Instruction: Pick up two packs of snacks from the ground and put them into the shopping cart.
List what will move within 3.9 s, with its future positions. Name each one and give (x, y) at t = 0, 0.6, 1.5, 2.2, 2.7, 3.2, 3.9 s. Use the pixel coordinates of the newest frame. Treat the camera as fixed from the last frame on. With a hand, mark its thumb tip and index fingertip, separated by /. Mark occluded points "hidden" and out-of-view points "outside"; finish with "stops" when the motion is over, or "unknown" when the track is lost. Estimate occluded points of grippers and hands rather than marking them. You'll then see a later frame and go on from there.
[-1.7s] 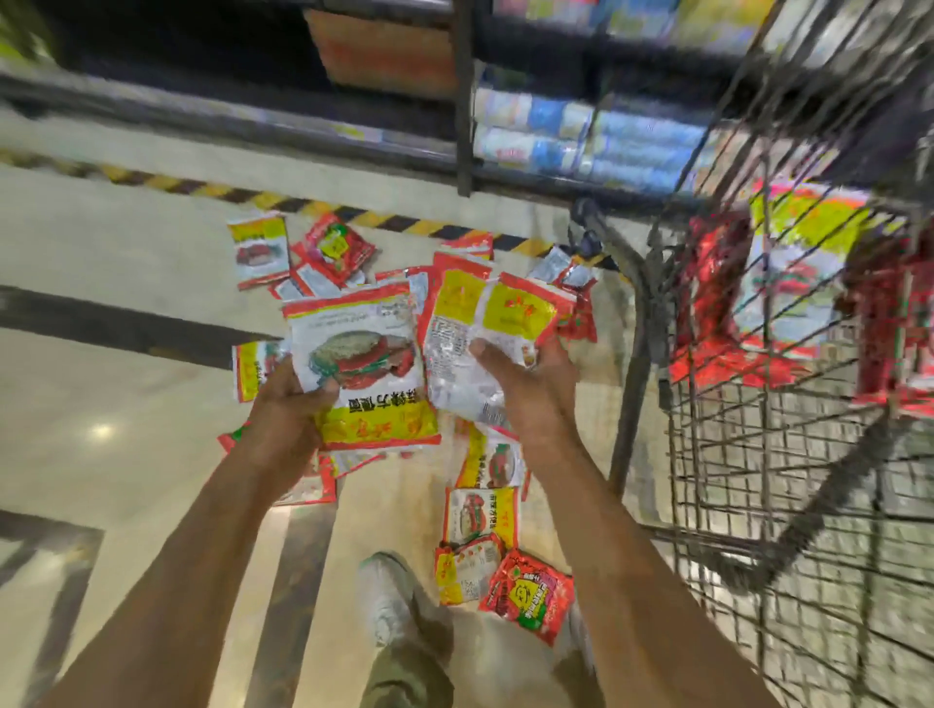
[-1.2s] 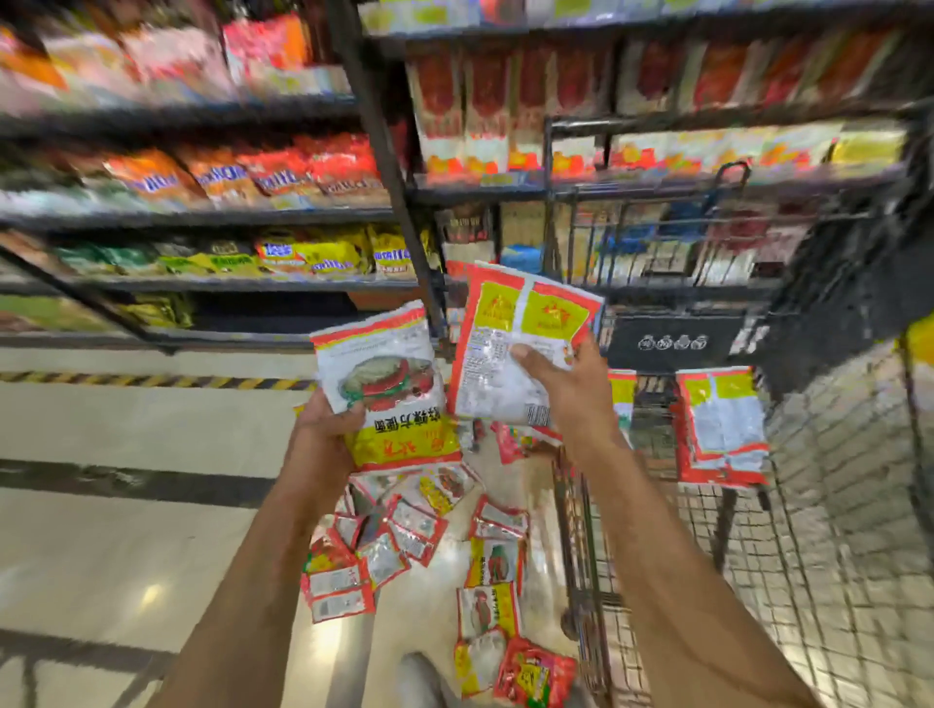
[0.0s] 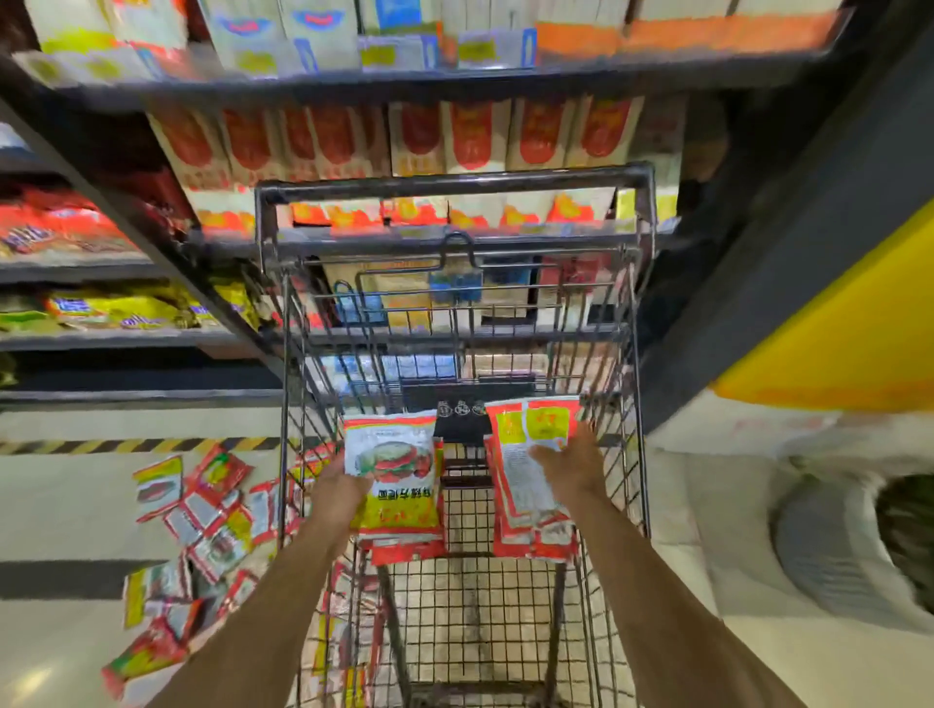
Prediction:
white and yellow noodle pack: (393, 473) (403, 481) (403, 496) stops
white and yellow noodle pack: (533, 457) (531, 479) (520, 496) stops
left hand: (366, 484)/(367, 462) (381, 487)/(366, 459) outside outside outside (165, 550)/(184, 509) (217, 656)/(215, 621)

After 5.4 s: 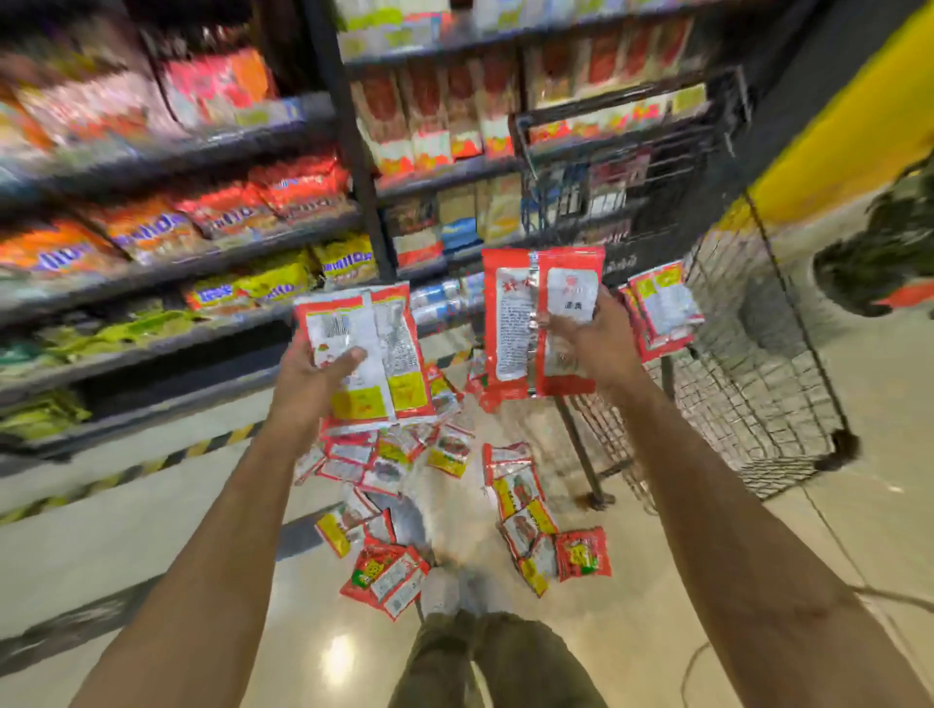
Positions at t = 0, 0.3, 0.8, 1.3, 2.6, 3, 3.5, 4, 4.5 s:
white and yellow noodle pack: (365, 358) (457, 302) outside outside (721, 238) (617, 292) (587, 316) stops
red and white snack pack: (541, 321) (737, 273) outside outside (790, 205) (688, 266) (660, 286) stops
left hand: (363, 354)/(348, 321) (453, 291)/(430, 246) outside/(899, 232) outside (714, 235)/(695, 221) (614, 285)/(598, 281) (582, 307)/(559, 306) (677, 266)/(645, 254) outside/(888, 255)
right hand: (542, 326)/(550, 300) (736, 269)/(758, 233) outside outside (789, 203)/(793, 187) (688, 257)/(688, 246) (668, 270)/(673, 260) (743, 189)/(736, 181) outside

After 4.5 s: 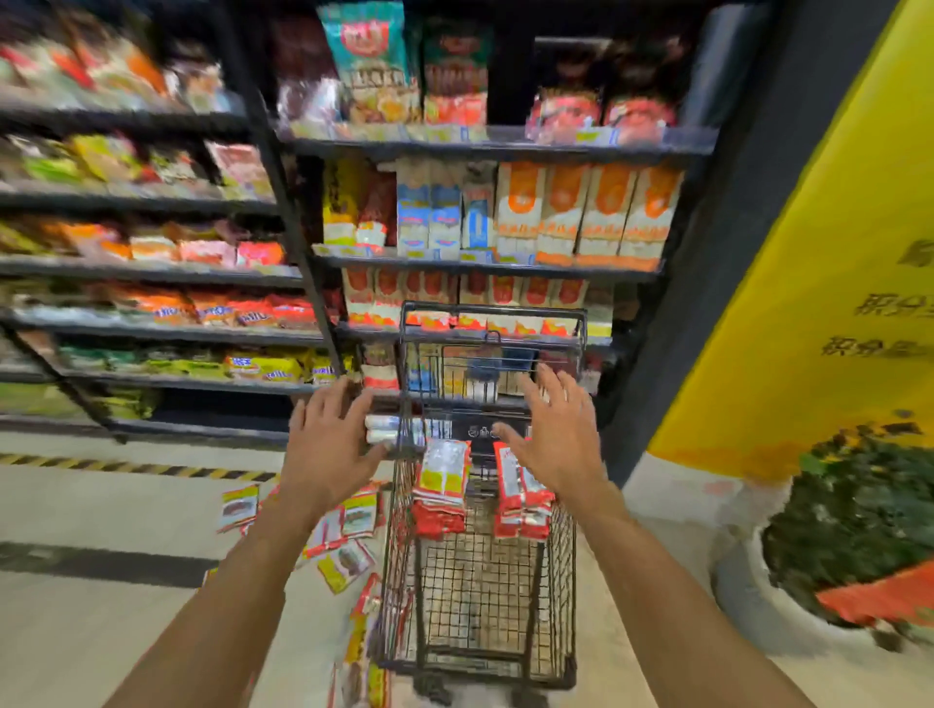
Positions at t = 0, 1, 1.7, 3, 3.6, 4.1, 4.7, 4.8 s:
red snack pack with yellow cartoon: (206, 636) (206, 636) (206, 636) (206, 636) (209, 636) (207, 627) (198, 507) (192, 478)
red and white snack pack: (213, 670) (213, 670) (213, 670) (213, 670) (209, 672) (199, 676) (226, 557) (223, 530)
left hand: (390, 444)/(369, 393) outside outside/(8, 482) (180, 622)/(208, 598) (202, 645)/(222, 609) (202, 625)/(215, 614) (182, 508)/(199, 494) (178, 477)/(195, 462)
right hand: (495, 421)/(522, 375) outside (86, 504)/(142, 474) (223, 636)/(253, 635) (207, 657)/(244, 654) (199, 667)/(222, 659) (217, 570)/(230, 569) (216, 547)/(230, 543)

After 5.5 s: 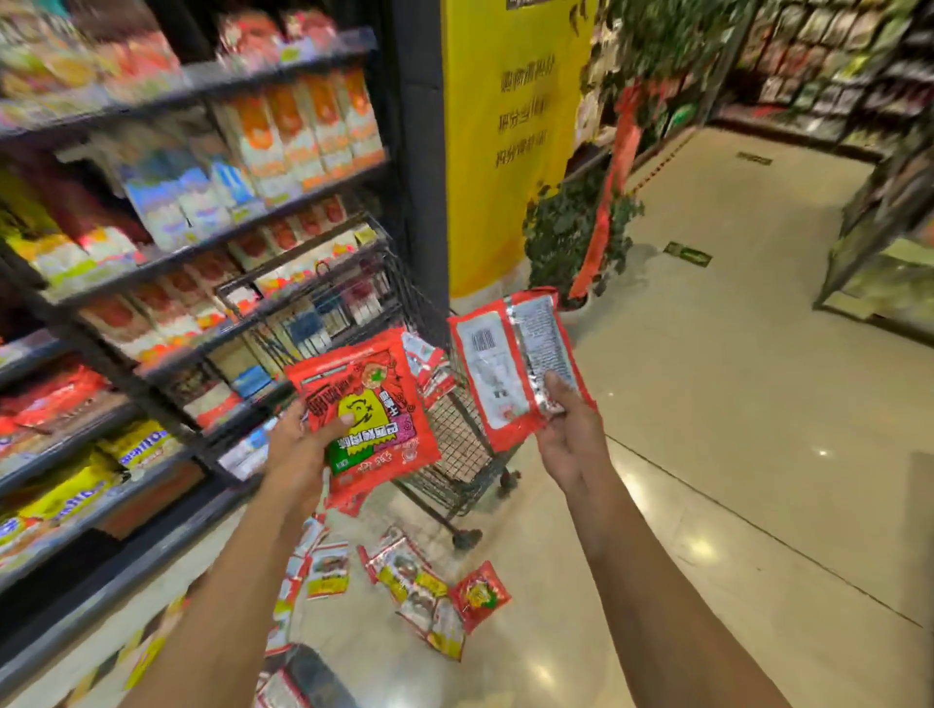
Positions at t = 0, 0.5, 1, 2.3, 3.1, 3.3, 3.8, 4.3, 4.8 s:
red snack pack with yellow cartoon: (363, 415) (457, 302) (469, 229) (351, 313) (362, 396) stops
red and white snack pack: (518, 365) (590, 259) (553, 176) (411, 258) (410, 343) (408, 342) (410, 349) stops
left hand: (355, 425)/(343, 395) (455, 305)/(436, 291) (477, 215)/(424, 223) (345, 307)/(330, 299) (351, 391)/(341, 385) (350, 386)/(328, 382) (365, 332)/(336, 325) (423, 352)/(376, 337) (388, 496)/(311, 481)
right hand: (537, 381)/(536, 367) (593, 281)/(586, 277) (555, 197)/(541, 196) (424, 261)/(417, 269) (417, 341)/(419, 344) (414, 330)/(420, 340) (402, 274)/(410, 268) (455, 269)/(443, 234) (438, 369)/(416, 316)

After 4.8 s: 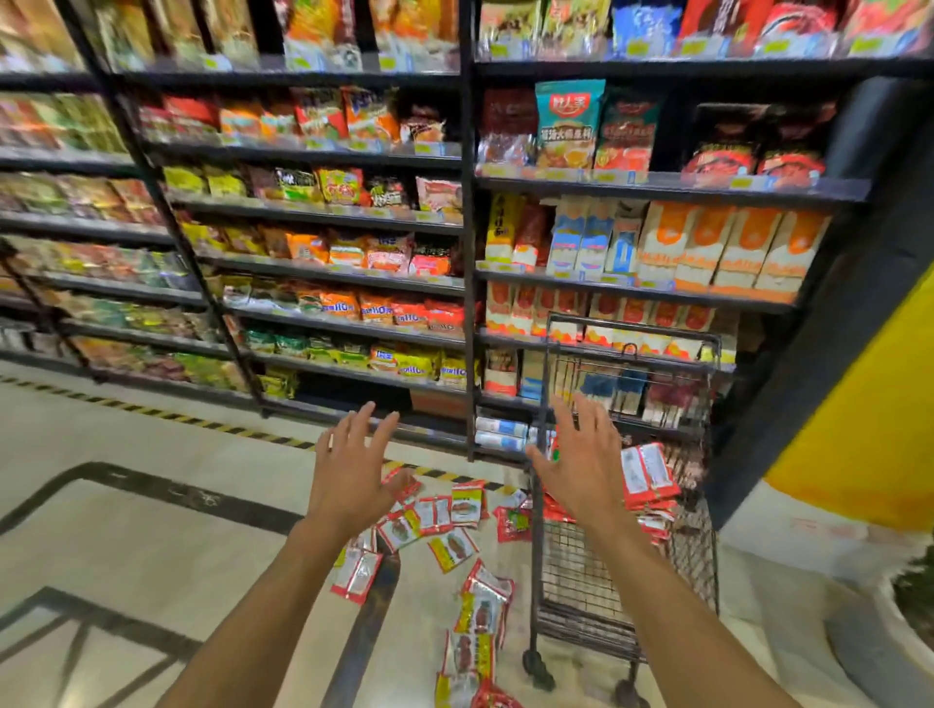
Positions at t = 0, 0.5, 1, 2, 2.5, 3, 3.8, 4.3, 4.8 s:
white and yellow noodle pack: (348, 545) (348, 545) (348, 545) (348, 545) (353, 546) (343, 541) (382, 362) (444, 350) (600, 425)
red and white snack pack: (355, 572) (355, 572) (355, 572) (355, 572) (354, 570) (355, 575) (428, 415) (506, 447) (735, 554)
left hand: (413, 468)/(395, 414) (265, 486)/(261, 434) (304, 413)/(310, 380) (336, 477)/(352, 467) (342, 544)/(358, 525) (337, 534)/(341, 530) (368, 354)/(381, 342) (425, 344)/(440, 324) (583, 417)/(596, 392)
right hand: (528, 443)/(556, 399) (349, 465)/(381, 422) (356, 422)/(385, 400) (361, 502)/(384, 503) (355, 550)/(383, 551) (354, 558)/(360, 558) (421, 399)/(430, 392) (500, 417)/(534, 414) (747, 514)/(785, 508)

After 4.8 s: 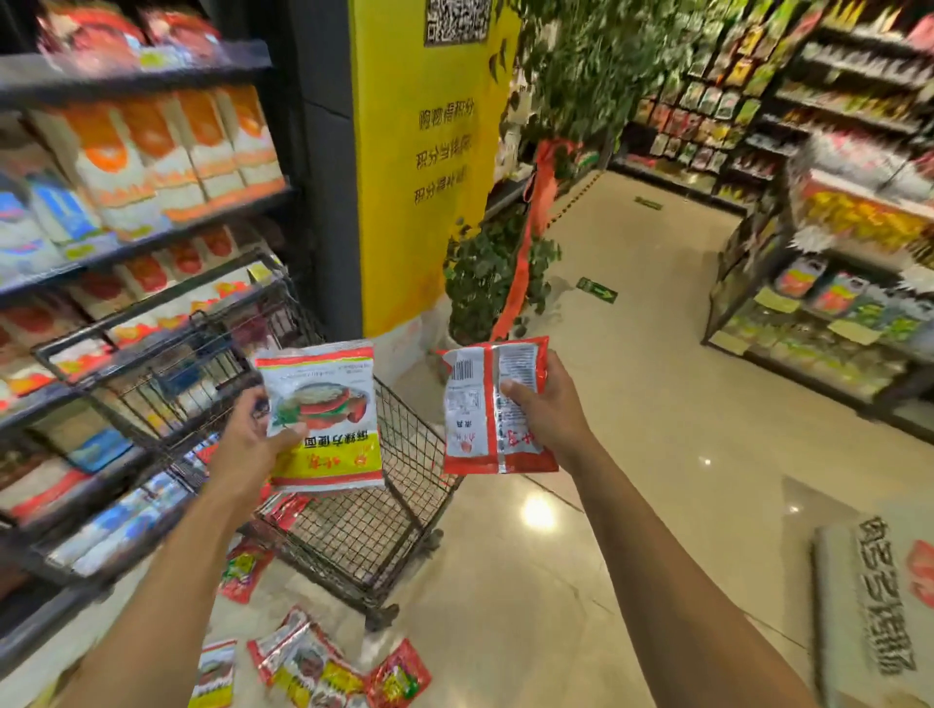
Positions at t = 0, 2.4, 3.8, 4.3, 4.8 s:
white and yellow noodle pack: (321, 416) (313, 539) (476, 489) hidden hidden
red and white snack pack: (499, 406) (380, 481) (522, 428) hidden hidden
left hand: (307, 428)/(291, 392) (308, 524)/(288, 539) (361, 529)/(295, 484) unknown
right hand: (504, 378)/(514, 354) (360, 450)/(365, 444) (425, 336)/(415, 284) (269, 468)/(245, 356) outside

